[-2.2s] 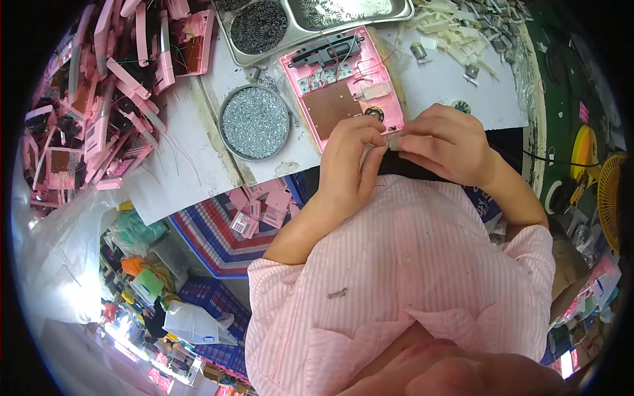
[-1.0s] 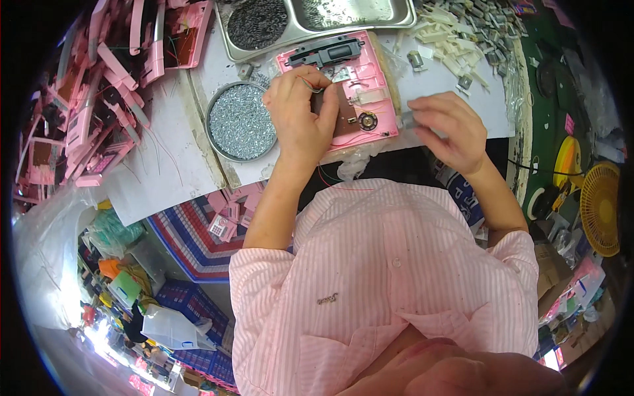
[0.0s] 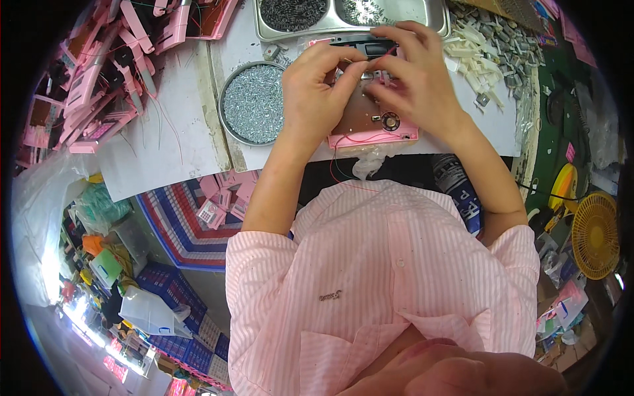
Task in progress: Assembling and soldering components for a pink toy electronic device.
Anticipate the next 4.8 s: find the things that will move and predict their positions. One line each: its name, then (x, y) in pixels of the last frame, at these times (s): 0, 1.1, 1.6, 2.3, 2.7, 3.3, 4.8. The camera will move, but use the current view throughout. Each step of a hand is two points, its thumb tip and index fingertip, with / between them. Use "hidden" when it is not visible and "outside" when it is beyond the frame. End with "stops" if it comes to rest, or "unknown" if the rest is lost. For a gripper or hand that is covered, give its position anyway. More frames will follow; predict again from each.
small silver motor: (381, 76) hidden (397, 72) stops
black soldering iron: hidden hidden hidden (493, 134) (461, 127) (459, 126) (466, 132)
left hand: (361, 66)/(357, 59) (390, 92)/(390, 90) (385, 85)/(386, 77) stops
right hand: (377, 81)/(375, 63) (412, 103)/(408, 91) (578, 149)/(576, 148) (491, 138)/(502, 126) (450, 128)/(460, 114) (446, 126)/(456, 112) (455, 134)/(471, 123)

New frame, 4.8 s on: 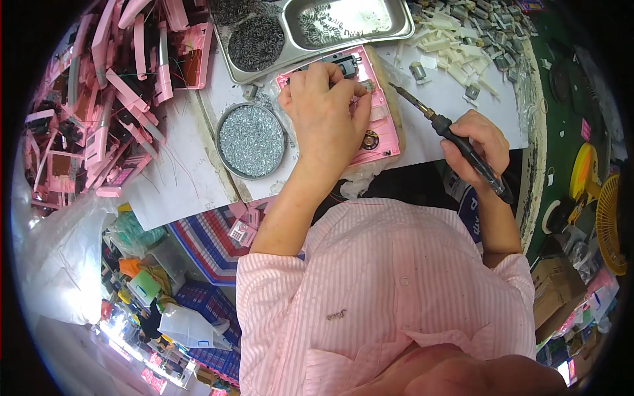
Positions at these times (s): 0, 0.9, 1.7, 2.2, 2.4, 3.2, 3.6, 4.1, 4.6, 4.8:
black soldering iron: (451, 136) (442, 131) (438, 128) (448, 128) (450, 127) (450, 117) (399, 81) (376, 74) (376, 81) (430, 87)
left hand: (365, 100)/(358, 95) (363, 95)/(357, 92) (365, 93)/(358, 91) (366, 93)/(358, 90) (365, 93)/(358, 90) (313, 110)/(308, 102) (347, 93)/(342, 92) (346, 100)/(342, 95) (339, 97)/(338, 97) (336, 95)/(330, 94)
right hand: (440, 139)/(454, 125) (428, 134)/(440, 119) (424, 131)/(435, 116) (436, 132)/(449, 117) (439, 130)/(451, 116) (442, 122)/(453, 106) (387, 97)/(383, 64) (352, 90)/(343, 50) (361, 101)/(357, 63) (414, 98)/(414, 74)

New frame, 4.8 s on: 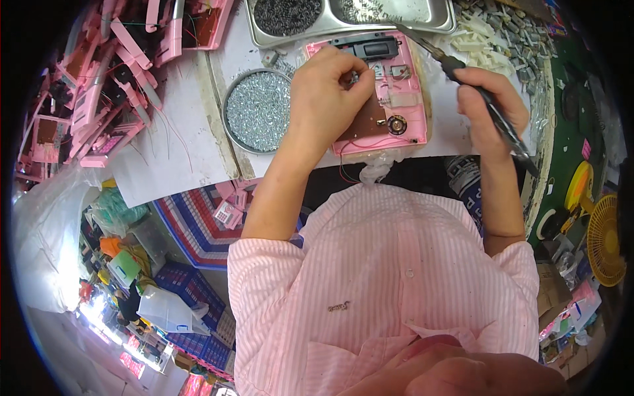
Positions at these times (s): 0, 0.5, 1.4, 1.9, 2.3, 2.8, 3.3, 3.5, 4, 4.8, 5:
black soldering iron: (471, 84) (447, 106) (447, 104) (445, 100) (454, 107) (472, 111) (487, 112) (490, 112) (490, 125) (469, 148) (470, 148)
left hand: (368, 75)/(361, 73) (363, 71)/(355, 75) (362, 72)/(354, 73) (362, 67)/(356, 68) (362, 70)/(355, 72) (360, 67)/(353, 71) (386, 104)/(374, 86) (404, 121)/(405, 109) (395, 110)/(394, 102) stops
right hand: (452, 91)/(457, 69) (435, 114)/(437, 89) (437, 110)/(435, 91) (433, 105)/(428, 86) (442, 111)/(443, 91) (462, 116)/(467, 98) (479, 118)/(484, 98) (485, 118)/(490, 98) (485, 134)/(489, 115) (459, 152)/(457, 139) (461, 150)/(459, 137)

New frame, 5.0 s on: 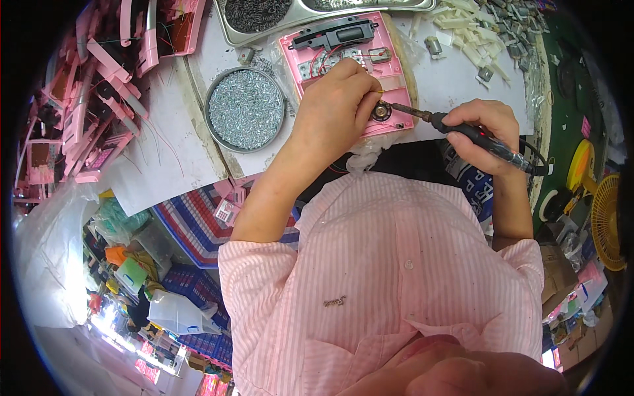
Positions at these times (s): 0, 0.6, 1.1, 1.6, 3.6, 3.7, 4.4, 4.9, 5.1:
black soldering iron: (461, 130) (477, 124) (460, 130) (463, 128) (465, 131) (465, 131) (612, 168) hidden hidden
left hand: (378, 95)/(376, 90) (377, 99)/(374, 94) (376, 98)/(372, 93) (376, 97)/(373, 93) (376, 111)/(381, 104) (375, 111)/(381, 104) (374, 103)/(378, 98) (365, 115)/(372, 92) (369, 115)/(378, 97)
right hand: (451, 132)/(449, 119) (471, 130)/(469, 112) (451, 133)/(448, 118) (455, 132)/(452, 117) (454, 134)/(451, 117) (455, 134)/(452, 117) (612, 153)/(612, 150) (527, 95)/(518, 80) (395, 126)/(394, 100)

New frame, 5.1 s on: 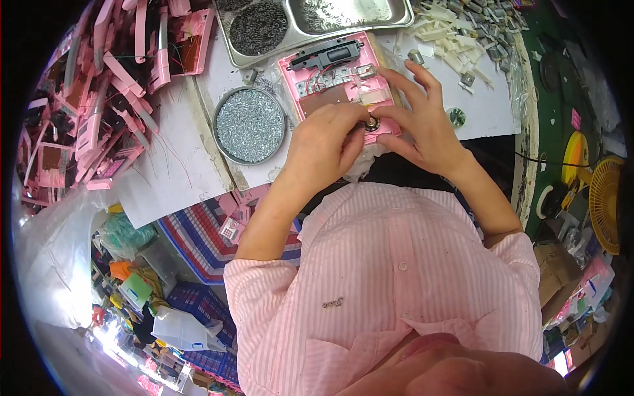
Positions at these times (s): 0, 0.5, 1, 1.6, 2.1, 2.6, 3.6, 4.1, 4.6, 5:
left hand: (360, 127)/(366, 110) (341, 86)/(343, 72) (336, 92)/(339, 77) (336, 129)/(344, 94) (343, 146)/(361, 101) (342, 118)/(344, 59) (325, 132)/(290, 98) (299, 135)/(284, 116) (265, 120)/(261, 121) (281, 113)/(277, 113)
right hand: (384, 136)/(381, 112) (373, 75)/(388, 68) (370, 70)/(380, 64) unknown

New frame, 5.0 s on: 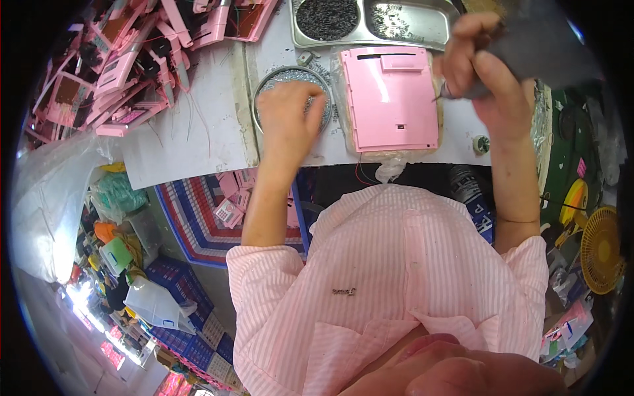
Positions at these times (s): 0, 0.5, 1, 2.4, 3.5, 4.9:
gray electric screwdriver: (530, 54) (541, 148) (547, 161) (550, 130) (563, 179) (558, 90)
left hand: (329, 103)/(324, 101) (404, 147)/(399, 139) (300, 104)/(293, 104) (325, 99)/(316, 91) (419, 153)/(421, 139) (399, 107)/(398, 100)
right hand: (494, 66)/(455, 25) (498, 181)/(472, 120) (513, 168)/(494, 126) (513, 124)/(496, 91) (554, 206)/(539, 155) (507, 60)/(475, 30)

